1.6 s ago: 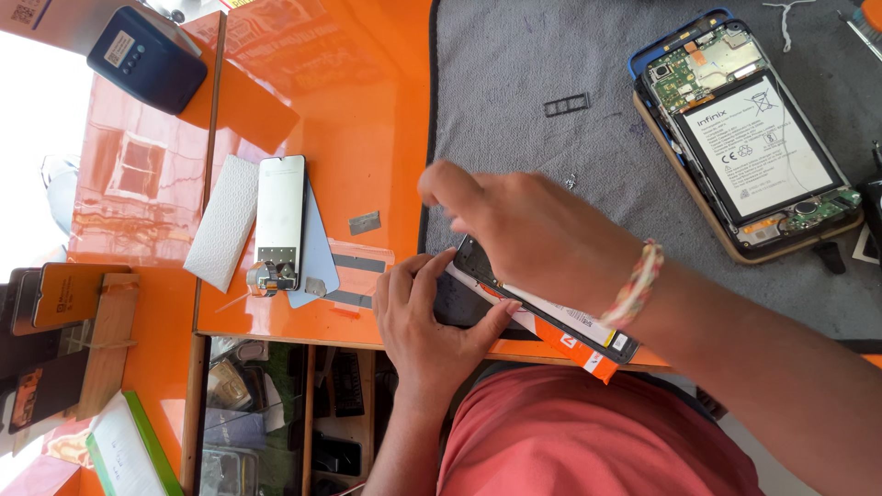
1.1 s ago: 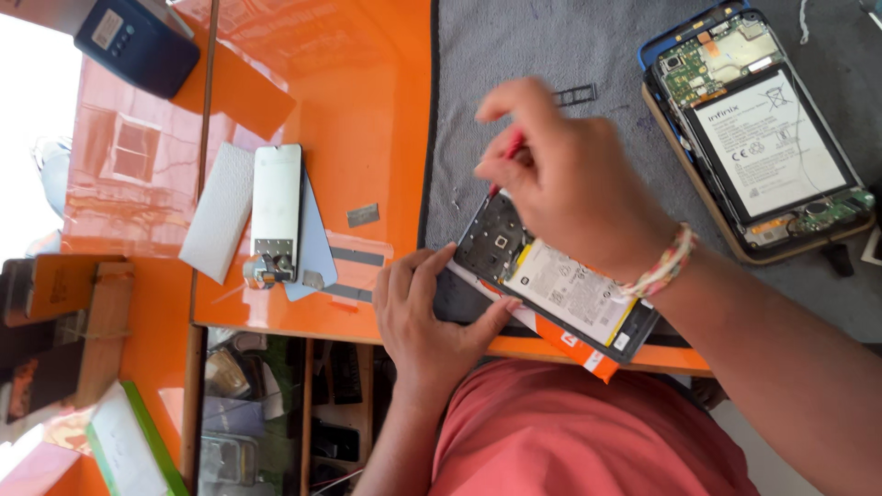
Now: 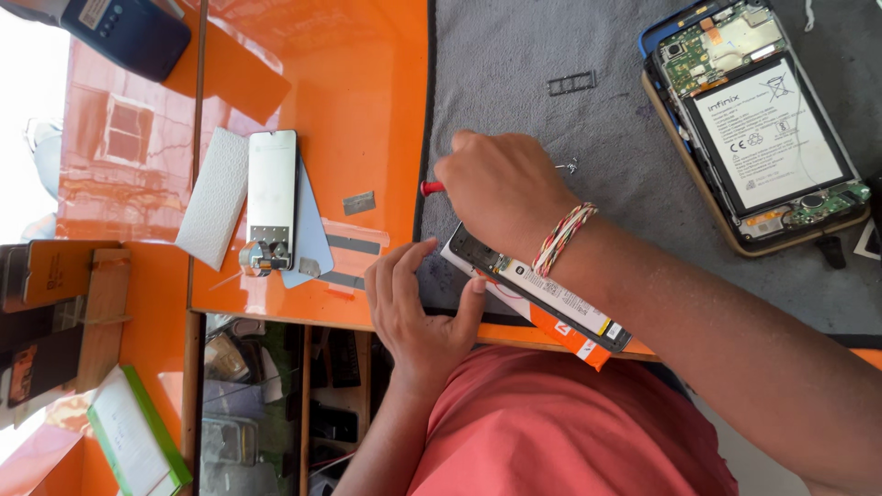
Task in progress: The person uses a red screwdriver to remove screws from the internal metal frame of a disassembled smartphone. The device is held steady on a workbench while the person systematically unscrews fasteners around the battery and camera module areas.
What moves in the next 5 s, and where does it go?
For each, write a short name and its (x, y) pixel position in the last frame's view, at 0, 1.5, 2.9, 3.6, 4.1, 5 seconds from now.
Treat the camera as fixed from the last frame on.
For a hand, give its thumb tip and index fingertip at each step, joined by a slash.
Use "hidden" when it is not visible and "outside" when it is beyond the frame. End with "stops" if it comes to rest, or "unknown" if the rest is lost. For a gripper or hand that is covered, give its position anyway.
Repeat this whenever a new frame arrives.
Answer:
red screwdriver: (434, 187) (534, 187) (466, 155) (440, 169) (460, 233) (441, 173)
opened black smartphone with yellow-edged battery: (540, 287) (554, 257) (557, 269) (533, 271) stops
left hand: (481, 275)/(430, 244) (431, 226)/(441, 194) (502, 251)/(494, 193) (441, 258)/(432, 231) (435, 265)/(437, 244) (449, 270)/(457, 233)
right hand: (455, 181)/(461, 183) (524, 199)/(530, 187) (466, 159)/(465, 154) (459, 174)/(468, 163) (468, 239)/(478, 235) (452, 172)/(461, 172)

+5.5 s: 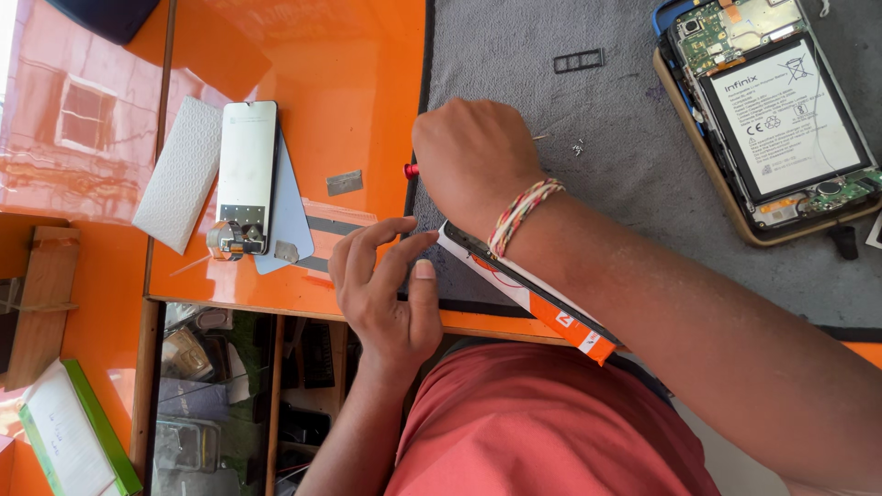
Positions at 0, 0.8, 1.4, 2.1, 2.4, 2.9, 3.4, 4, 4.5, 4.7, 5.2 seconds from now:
red screwdriver: (412, 171) (512, 114) (483, 130) (526, 190) (545, 146) (584, 124) (545, 151) hidden hidden hidden hidden
opened black smartphone with yellow-edged battery: (531, 282) (531, 282) (531, 282) (531, 282) (531, 282) (543, 224) (539, 221) (532, 233) (535, 231) (530, 241) (528, 249)
left hand: (423, 264)/(429, 236) (258, 395)/(244, 357) (384, 301)/(381, 273) (431, 266)/(434, 246) (433, 268)/(436, 247) (486, 271)/(436, 226) (487, 269)/(439, 225) (485, 272)/(438, 229) (490, 272)/(443, 229) stops
right hand: (440, 153)/(447, 157) (516, 120)/(527, 120) (494, 137)/(507, 129) (522, 196)/(527, 191) (533, 158)/(546, 157) (552, 146)/(608, 54) (534, 151)/(541, 108) (496, 170)/(487, 126) (509, 152)/(521, 119) (503, 165)/(529, 129) (488, 159)/(497, 134)

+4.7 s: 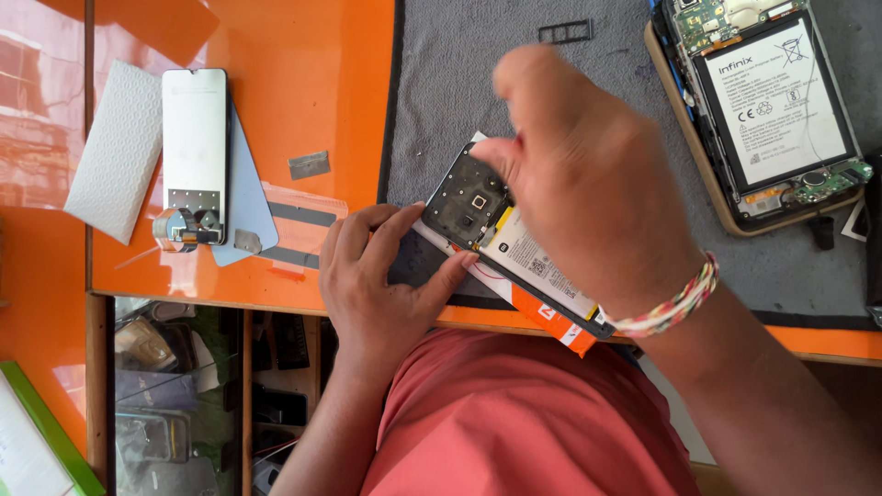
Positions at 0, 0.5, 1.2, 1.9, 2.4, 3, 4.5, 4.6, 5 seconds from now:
red screwdriver: hidden hidden (532, 92) (522, 64) hidden hidden (477, 128) (475, 131) (471, 139)
opened black smartphone with yellow-edged battery: (525, 245) (524, 249) (532, 243) (528, 222) (525, 232) (529, 234) (511, 235) stops
right hand: (486, 137)/(519, 96) (470, 132)/(481, 102) (473, 114)/(512, 52) (457, 87)/(507, 14) (446, 109)/(452, 71) (431, 100)/(453, 53) (431, 148)/(459, 94) (432, 155)/(456, 95) (427, 161)/(449, 100)

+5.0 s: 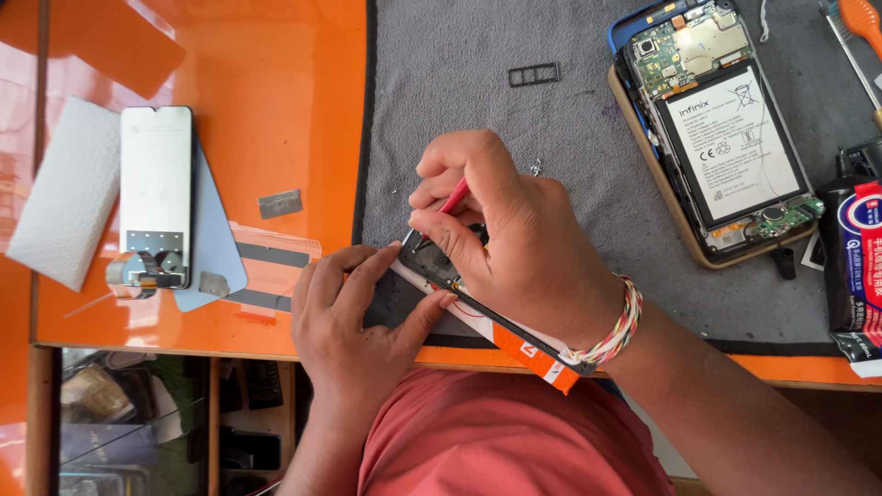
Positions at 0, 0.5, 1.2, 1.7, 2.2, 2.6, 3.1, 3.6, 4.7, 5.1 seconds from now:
red screwdriver: (455, 197) hidden hidden hidden (391, 168) (366, 178) (414, 270) (432, 285) (477, 231) hidden
opened black smartphone with yellow-edged battery: (496, 289) (506, 223) (599, 261) (461, 188) (538, 289) stops
left hand: (450, 297)/(391, 251) (438, 293)/(392, 260) (439, 286)/(392, 249) (430, 286)/(388, 255) (456, 298)/(386, 221) (409, 280)/(392, 232) (396, 285)/(393, 250) (391, 301)/(392, 267) (399, 304)/(403, 265) (400, 295)/(387, 257)
right hand: (411, 218)/(433, 162) (394, 270)/(368, 235) (387, 237)/(381, 209) (364, 262)/(344, 228) (397, 179)/(401, 161) (394, 179)/(402, 180) (422, 279)/(440, 267) (432, 296)/(452, 286) (445, 256)/(467, 174) (424, 288)/(407, 238)

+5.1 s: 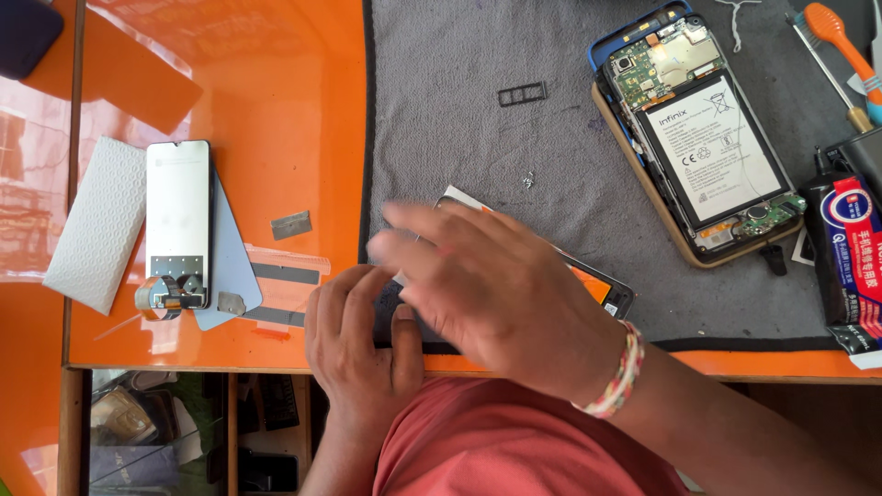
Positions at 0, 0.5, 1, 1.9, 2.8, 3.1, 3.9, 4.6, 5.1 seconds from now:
red screwdriver: hidden hidden hidden hidden (547, 294) (562, 198) (569, 212) (585, 309) (574, 307)
opened black smartphone with yellow-edged battery: (544, 269) (544, 269) (509, 243) (508, 255) (465, 283) (471, 280) (462, 263) (461, 262) (457, 256)
flat orange and white box: (491, 214) (491, 214) (489, 212) (488, 222) (465, 293) (452, 276) stops
left hand: (399, 306)/(385, 269) (390, 310)/(385, 289) (565, 401)/(540, 348) (578, 393)/(546, 338) (483, 342)/(454, 298) (493, 333)/(483, 301) (526, 345)/(527, 300) (522, 339)/(527, 299) (521, 337)/(528, 295)
right hand: (419, 292)/(399, 242) (389, 287)/(368, 249) (374, 264)/(358, 242) (381, 287)/(350, 245) (506, 368)/(560, 256) (540, 205)/(550, 188) (550, 221)/(575, 218) (563, 303)/(565, 285) (556, 306)/(562, 287)

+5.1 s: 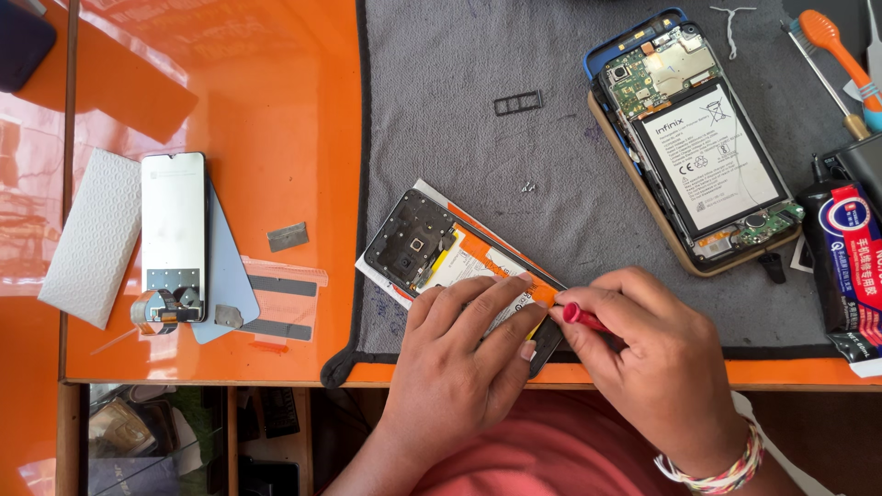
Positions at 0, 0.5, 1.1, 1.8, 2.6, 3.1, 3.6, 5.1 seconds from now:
red screwdriver: (584, 318) (587, 319) (593, 330) (668, 299) (599, 301) (604, 296) hidden hidden
left hand: (531, 349)/(538, 307) (530, 349)/(533, 306) (539, 359)/(547, 310) (574, 400)/(547, 313) (574, 405)/(540, 309) (570, 399)/(533, 299) (560, 389)/(534, 301) (570, 386)/(535, 301)
right hand: (565, 317)/(572, 298) (568, 315)/(575, 295) (587, 321)/(573, 300) (635, 303)/(752, 251) (582, 310)/(598, 263) (561, 302)/(589, 269) (564, 311)/(578, 289) (567, 315)/(591, 281)

